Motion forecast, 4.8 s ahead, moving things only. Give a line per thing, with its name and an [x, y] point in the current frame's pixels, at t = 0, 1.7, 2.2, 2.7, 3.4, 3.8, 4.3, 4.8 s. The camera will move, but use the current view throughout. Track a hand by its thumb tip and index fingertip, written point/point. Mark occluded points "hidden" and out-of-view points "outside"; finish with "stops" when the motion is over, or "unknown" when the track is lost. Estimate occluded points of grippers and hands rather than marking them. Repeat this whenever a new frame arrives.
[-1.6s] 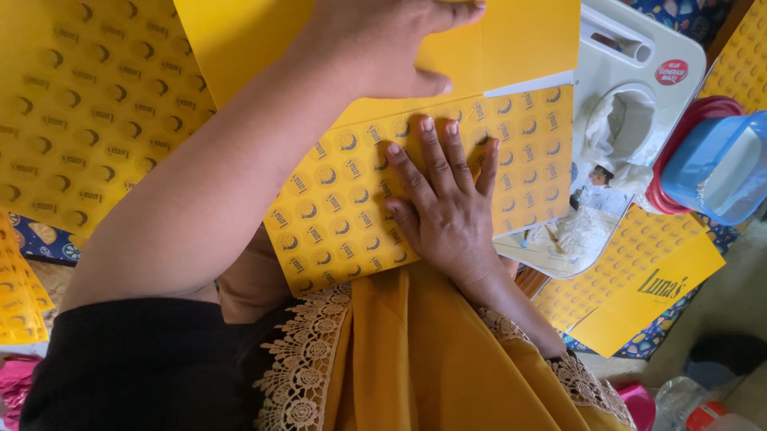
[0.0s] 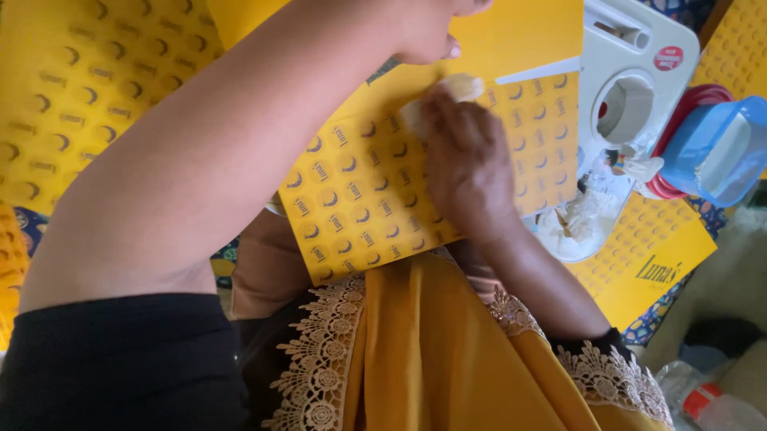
crumpled white tissue: [441, 98] [466, 113] [641, 156] [469, 78] [461, 85] [481, 86] [299, 126] [423, 106]
right hand: [437, 140]/[423, 104] [487, 124]/[478, 116] [647, 150]/[662, 140] [476, 85]/[466, 81] [462, 96]/[450, 89] [492, 92]/[474, 88] [304, 146]/[294, 143] [442, 109]/[424, 117]

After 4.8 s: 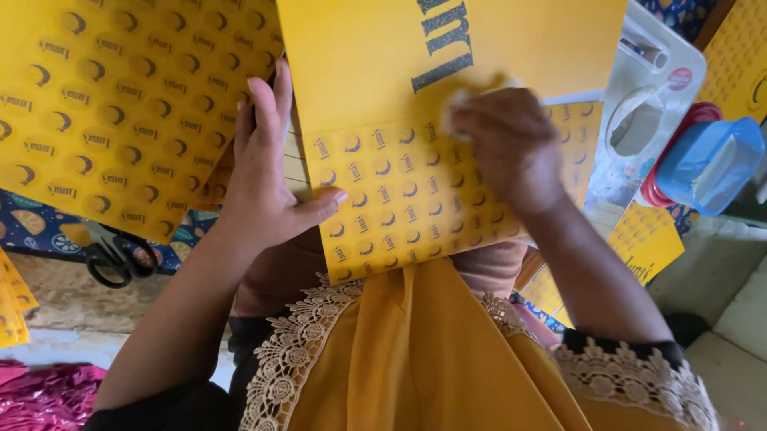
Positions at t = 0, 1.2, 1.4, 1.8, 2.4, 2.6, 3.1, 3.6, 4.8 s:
yellow Luna's printed paper sheet: [446, 102] [449, 108] [451, 107] [454, 110] [450, 110] [449, 112] [449, 111] [449, 117] [473, 100]
crumpled white tissue: [461, 110] [467, 113] [519, 111] [326, 131] [528, 108] [507, 112] [373, 133] [440, 121] [550, 219]
left hand: [345, 189]/[255, 86] [351, 189]/[260, 88] [357, 192]/[264, 90] [352, 192]/[265, 88] [352, 190]/[262, 85] [353, 192]/[264, 88] [350, 194]/[264, 88] [352, 192]/[266, 88] [340, 142]/[317, 74]
right hand: [477, 114]/[458, 121] [473, 123]/[460, 126] [529, 111]/[516, 112] [330, 148]/[318, 148] [530, 112]/[517, 113] [506, 116]/[492, 125] [377, 142]/[369, 142] [446, 128]/[432, 135] [554, 219]/[554, 217]

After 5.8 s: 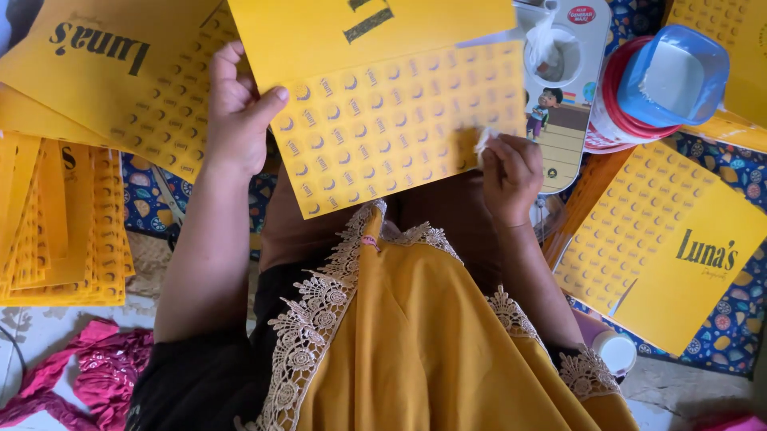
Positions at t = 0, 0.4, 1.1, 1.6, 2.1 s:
yellow Luna's printed paper sheet: [383, 50] [385, 65] [382, 71] [374, 68] [333, 48]
left hand: [286, 93]/[259, 53] [279, 115]/[242, 64] [282, 124]/[244, 73] [293, 140]/[251, 73] [237, 99]/[183, 54]

